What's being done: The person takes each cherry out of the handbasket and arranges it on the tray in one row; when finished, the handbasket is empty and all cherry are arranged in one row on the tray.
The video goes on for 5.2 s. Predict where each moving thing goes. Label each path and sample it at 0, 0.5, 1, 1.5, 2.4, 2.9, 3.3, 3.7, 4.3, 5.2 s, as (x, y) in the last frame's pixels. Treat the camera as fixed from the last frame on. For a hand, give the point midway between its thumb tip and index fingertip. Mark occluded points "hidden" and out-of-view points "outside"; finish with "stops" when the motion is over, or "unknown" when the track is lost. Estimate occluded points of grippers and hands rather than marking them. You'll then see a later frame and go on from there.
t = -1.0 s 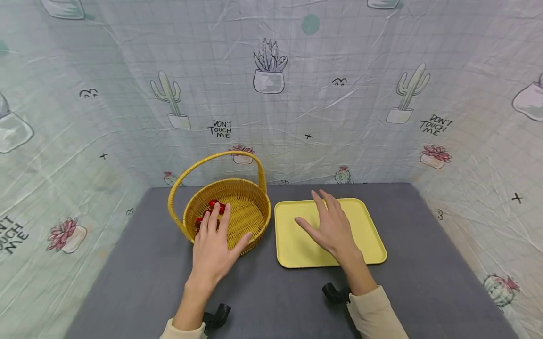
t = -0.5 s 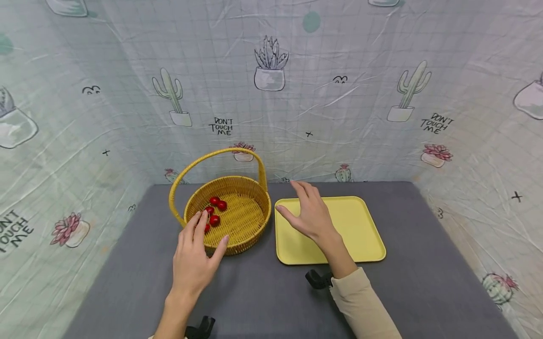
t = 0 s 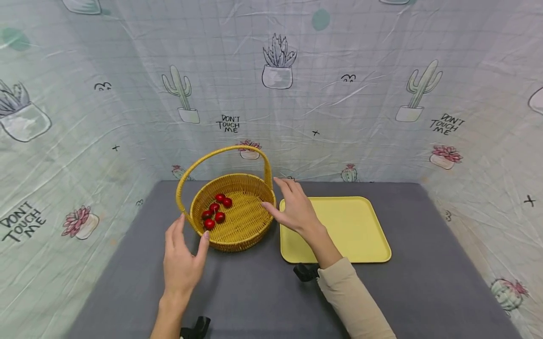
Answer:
red cherry: (220, 218) (220, 218) (220, 218) (220, 218) (218, 218) (219, 219) (222, 218) (228, 211) (239, 202) (279, 194)
right hand: (267, 192) (246, 195) (231, 203) (216, 211) (216, 220) (215, 223) (220, 222) (225, 215) (237, 205) (276, 196)

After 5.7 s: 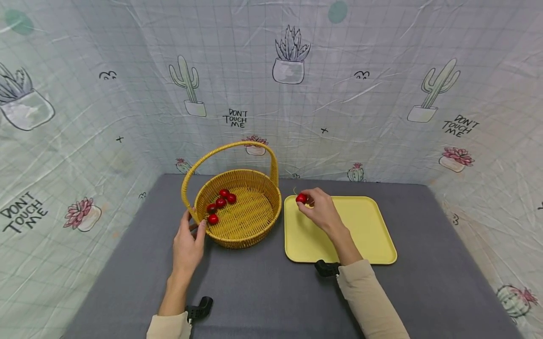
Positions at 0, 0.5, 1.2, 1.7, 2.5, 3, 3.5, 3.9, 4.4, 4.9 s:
red cherry: (302, 199) (298, 209) stops
red cherry: (212, 219) (212, 219) (212, 219) (212, 219) (212, 219) (212, 219) (212, 219) (213, 222) (215, 221) (222, 211)
right hand: (298, 200) (294, 209) (292, 209) (289, 199) (245, 197) (223, 208) (209, 220) (209, 225) (210, 224) (217, 215)

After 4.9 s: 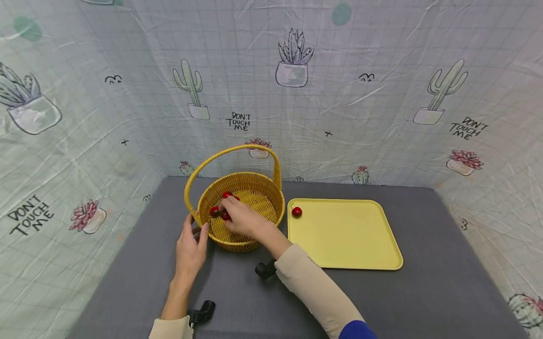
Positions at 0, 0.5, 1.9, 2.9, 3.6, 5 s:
red cherry: (225, 215) (241, 209) (312, 204) (310, 211) hidden (310, 211)
right hand: (220, 218) (236, 211) (309, 206) (309, 209) (286, 192) (234, 192)

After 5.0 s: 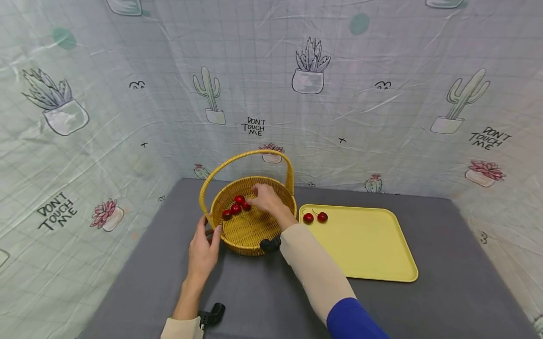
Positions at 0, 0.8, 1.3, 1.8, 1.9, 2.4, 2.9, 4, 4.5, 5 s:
red cherry: (246, 205) (245, 204) (246, 204) (248, 195) (250, 195) (265, 197) (298, 199) (339, 218) stops
right hand: (246, 195) (239, 205) (241, 207) (242, 199) (243, 199) (261, 199) (293, 200) (337, 219) (337, 220) (335, 211)

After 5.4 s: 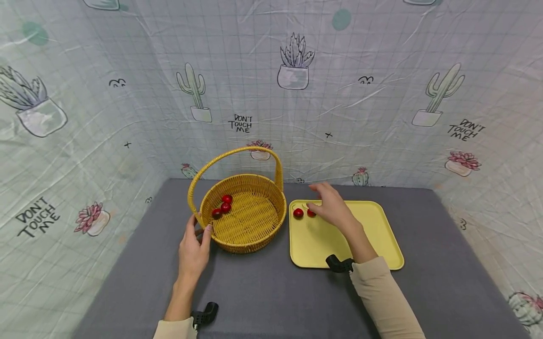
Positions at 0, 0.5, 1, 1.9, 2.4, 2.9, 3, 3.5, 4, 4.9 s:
red cherry: (227, 199) (227, 199) (227, 199) (227, 199) (229, 200) (232, 198) (232, 197) (238, 191) (243, 192) (291, 196)
right hand: (306, 196) (266, 187) (236, 181) (225, 196) (226, 202) (228, 201) (227, 199) (231, 194) (239, 194) (287, 198)

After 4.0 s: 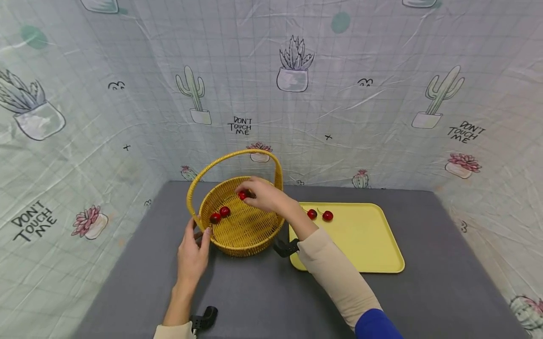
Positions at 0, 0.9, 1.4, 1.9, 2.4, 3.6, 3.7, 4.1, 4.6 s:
red cherry: (243, 195) (290, 199) (325, 200) (340, 207) (342, 212) hidden hidden (341, 214) (341, 214)
right hand: (238, 196) (287, 200) (322, 203) (337, 209) (339, 213) (312, 191) (304, 190) (268, 186) (237, 187)

